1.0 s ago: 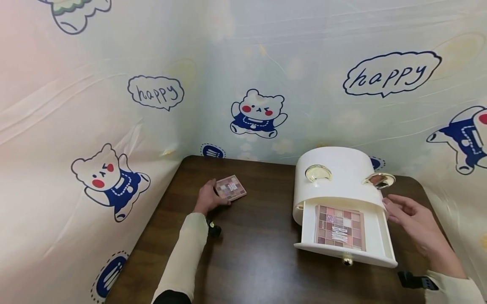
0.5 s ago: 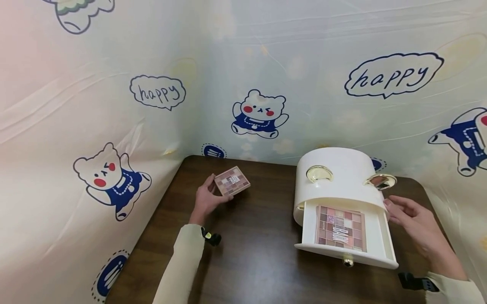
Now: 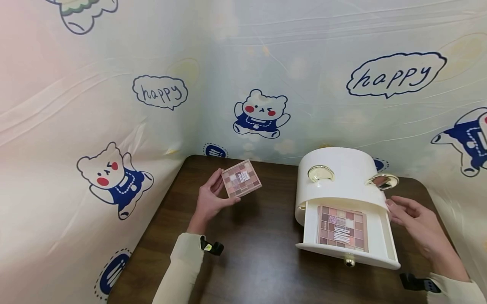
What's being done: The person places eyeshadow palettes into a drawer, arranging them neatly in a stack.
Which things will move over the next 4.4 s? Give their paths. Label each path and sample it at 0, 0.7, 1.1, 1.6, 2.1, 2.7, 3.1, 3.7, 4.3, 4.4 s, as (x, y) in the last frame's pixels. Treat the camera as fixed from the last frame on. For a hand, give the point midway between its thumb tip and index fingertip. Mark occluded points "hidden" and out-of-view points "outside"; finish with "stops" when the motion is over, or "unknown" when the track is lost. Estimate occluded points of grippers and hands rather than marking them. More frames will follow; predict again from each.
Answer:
pink eyeshadow palette: (241, 179) (260, 186) (273, 189) (289, 197) (300, 203) (322, 214) (334, 220) (349, 226) stops
left hand: (223, 182) (238, 188) (249, 190) (262, 195) (274, 200) (296, 208) (308, 214) (323, 219) (331, 221) (332, 221)

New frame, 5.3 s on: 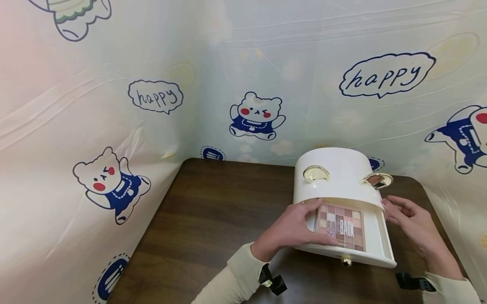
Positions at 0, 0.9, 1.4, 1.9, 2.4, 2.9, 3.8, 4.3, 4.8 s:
pink eyeshadow palette: (339, 227) (340, 227) (340, 227) (340, 227) (340, 227) (340, 227) (340, 221) (339, 210) (338, 203)
white drawer with gold knob: (345, 238) (345, 238) (345, 238) (345, 238) (345, 238) (345, 237) (346, 231) (344, 222) (343, 212)
left hand: (326, 220) (314, 229) (319, 249) (330, 270) (338, 269) (339, 263) (341, 255) (341, 241) (338, 227)

